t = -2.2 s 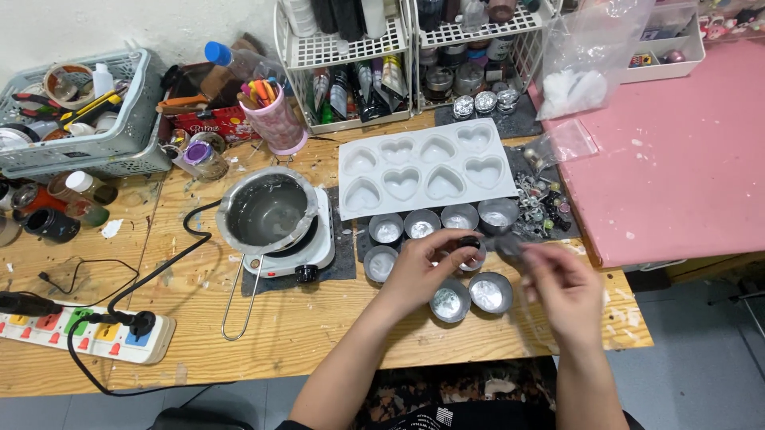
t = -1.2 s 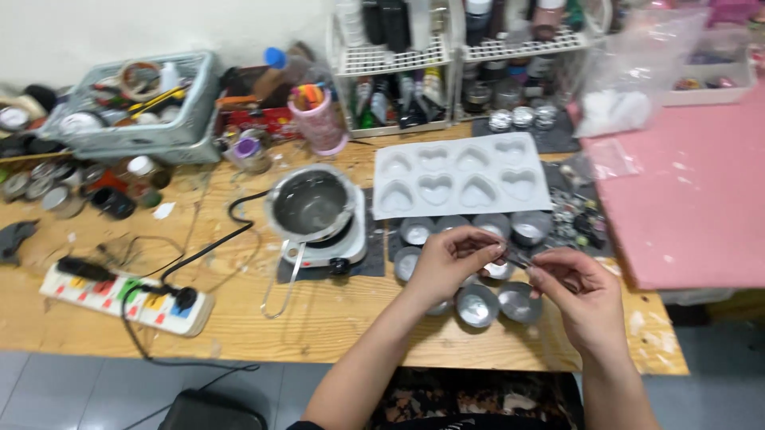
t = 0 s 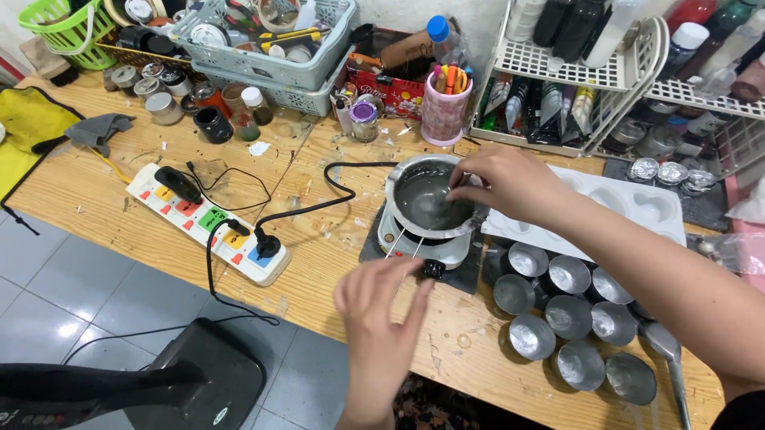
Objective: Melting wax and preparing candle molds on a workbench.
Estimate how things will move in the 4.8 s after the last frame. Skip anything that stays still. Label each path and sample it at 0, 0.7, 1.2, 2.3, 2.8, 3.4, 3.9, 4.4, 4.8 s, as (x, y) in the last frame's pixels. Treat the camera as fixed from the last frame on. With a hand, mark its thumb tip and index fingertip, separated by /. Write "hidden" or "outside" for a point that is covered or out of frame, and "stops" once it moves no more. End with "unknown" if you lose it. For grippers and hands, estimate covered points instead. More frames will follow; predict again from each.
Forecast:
metal melting pot with wire handle: (432, 197) (445, 203) (452, 206) stops
metal tweezers: (461, 186) (480, 176) (488, 190) (466, 187) (468, 200) (470, 191) (462, 192) (481, 185) (481, 184)
left hand: (435, 289)/(420, 263) (408, 274)/(394, 260) (409, 276)/(398, 258) stops
right hand: (453, 201)/(460, 187) (478, 184)/(488, 174) (481, 206)/(484, 192) (462, 195)/(468, 184) (460, 214)/(462, 200) (467, 199)/(471, 188) (455, 199)/(461, 190) (479, 189)/(483, 182) (473, 189)/(478, 181)

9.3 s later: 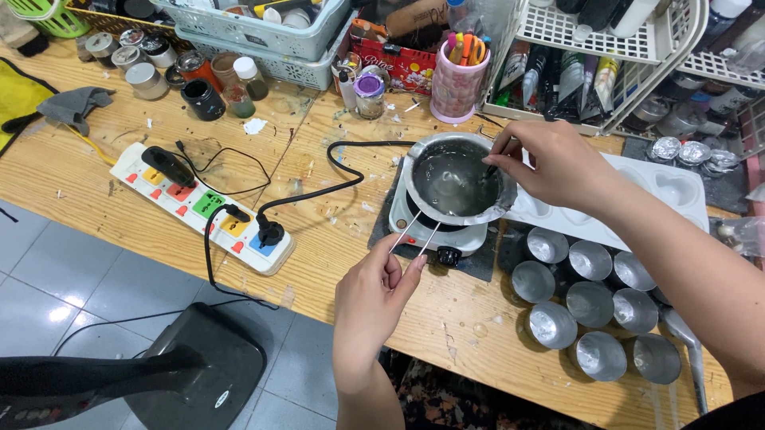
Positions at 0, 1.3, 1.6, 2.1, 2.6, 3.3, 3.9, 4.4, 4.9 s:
metal melting pot with wire handle: (459, 180) (462, 180) (462, 181) (451, 186) (448, 187) (449, 188) (449, 189) (444, 184) (451, 185)
metal tweezers: (497, 162) (504, 157) (536, 145) outside outside outside (670, 264) (471, 172) (557, 193)
left hand: (424, 262)/(404, 239) (429, 264)/(407, 241) (429, 265)/(410, 242) (411, 274)/(399, 249) (405, 272)/(393, 250) (409, 275)/(397, 253) (425, 291)/(407, 255) (428, 291)/(409, 253) (432, 290)/(416, 252)
right hand: (489, 166)/(496, 158) (498, 154)/(507, 148) (539, 143)/(545, 136) outside outside outside (652, 270)/(662, 255) (464, 180)/(468, 169) (567, 207)/(571, 199)

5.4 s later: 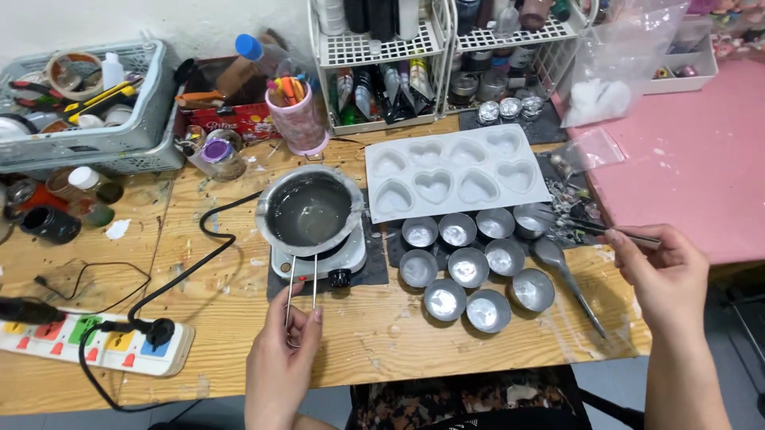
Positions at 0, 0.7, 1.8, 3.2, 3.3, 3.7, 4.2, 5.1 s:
metal tweezers: (606, 231) (335, 193) (350, 190) (359, 189) (354, 188) (354, 196) (353, 195) (355, 189)
right hand: (613, 235)/(619, 236) (336, 203)/(336, 191) (352, 196)/(350, 187) (357, 199)/(354, 191) (357, 195)/(355, 185) (359, 199)/(355, 191) (358, 196)/(356, 187) (361, 197)/(361, 188)

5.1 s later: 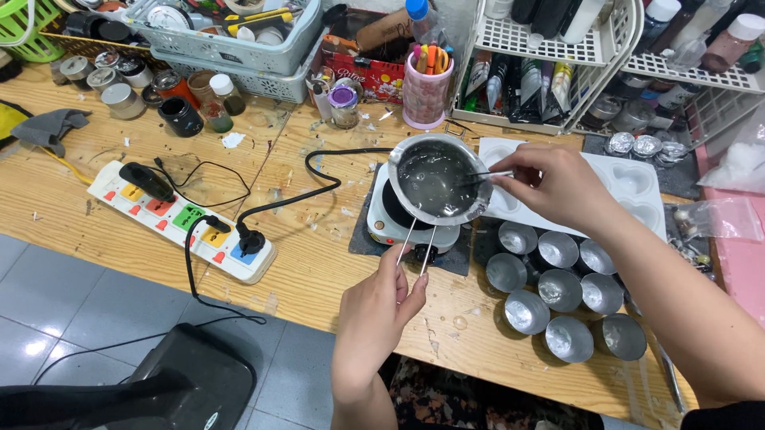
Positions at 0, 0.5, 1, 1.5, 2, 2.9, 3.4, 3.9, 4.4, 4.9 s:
metal tweezers: (488, 176) (493, 169) (479, 187) (505, 169) (557, 200) (722, 370) (747, 372) (699, 357) stops
long metal spoon: (665, 358) (665, 358) (665, 358) (665, 358) (665, 358) (665, 358) (665, 358) (667, 348) (727, 346) (578, 176)
left hand: (426, 283)/(406, 247) (425, 282)/(405, 248) (426, 282)/(406, 247) (425, 283)/(405, 248) (425, 286)/(404, 250) (402, 284)/(392, 251) (404, 285)/(392, 254) (404, 286)/(391, 255) (405, 289)/(389, 256) (416, 291)/(395, 253)
right hand: (494, 185)/(495, 176) (504, 176)/(503, 168) (492, 187)/(491, 179) (528, 174)/(525, 164) (591, 209)/(587, 205) (732, 384)/(742, 383) (764, 387)/(761, 392) (678, 379)/(712, 377) (751, 376)/(751, 380) (653, 179)/(636, 180)

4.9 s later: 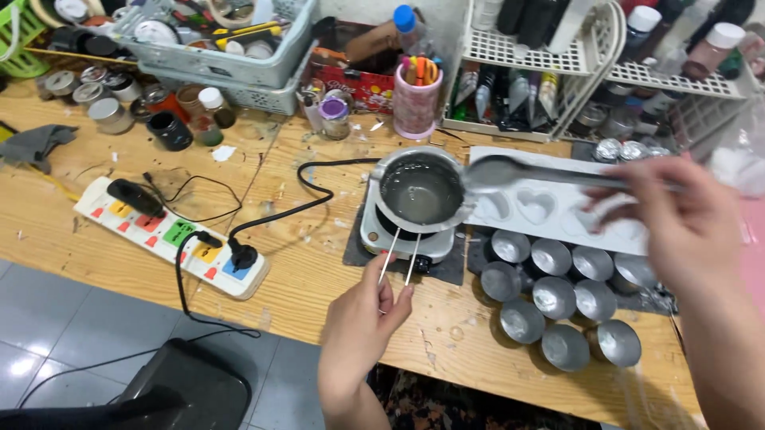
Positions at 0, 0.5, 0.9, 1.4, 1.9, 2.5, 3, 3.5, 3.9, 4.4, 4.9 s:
metal melting pot with wire handle: (422, 190) (423, 183) (428, 179) (415, 182) (413, 190) (411, 190) (412, 195) (409, 193) (406, 196) (405, 200) (403, 202)
long metal spoon: (562, 176) (443, 166) (459, 159) (447, 179) (417, 153) (434, 150) (382, 174) (425, 169) (444, 190) (436, 188) (436, 193)
left hand: (411, 291)/(390, 255) (417, 283)/(398, 255) (419, 272)/(404, 258) (408, 274)/(401, 248) (408, 285)/(405, 253) (407, 283)/(405, 251) (408, 287)/(407, 252) (406, 287)/(405, 256) (404, 287)/(403, 259) (403, 291)/(401, 263) (400, 294)/(398, 265)
right hand: (632, 176)/(616, 178) (443, 167)/(439, 162) (467, 156)/(468, 147) (453, 156)/(453, 166) (418, 142)/(421, 140) (424, 117)/(446, 129) (371, 153)/(378, 156) (436, 174)/(437, 162) (445, 179)/(444, 186) (450, 190)/(449, 187) (454, 204)/(451, 199)

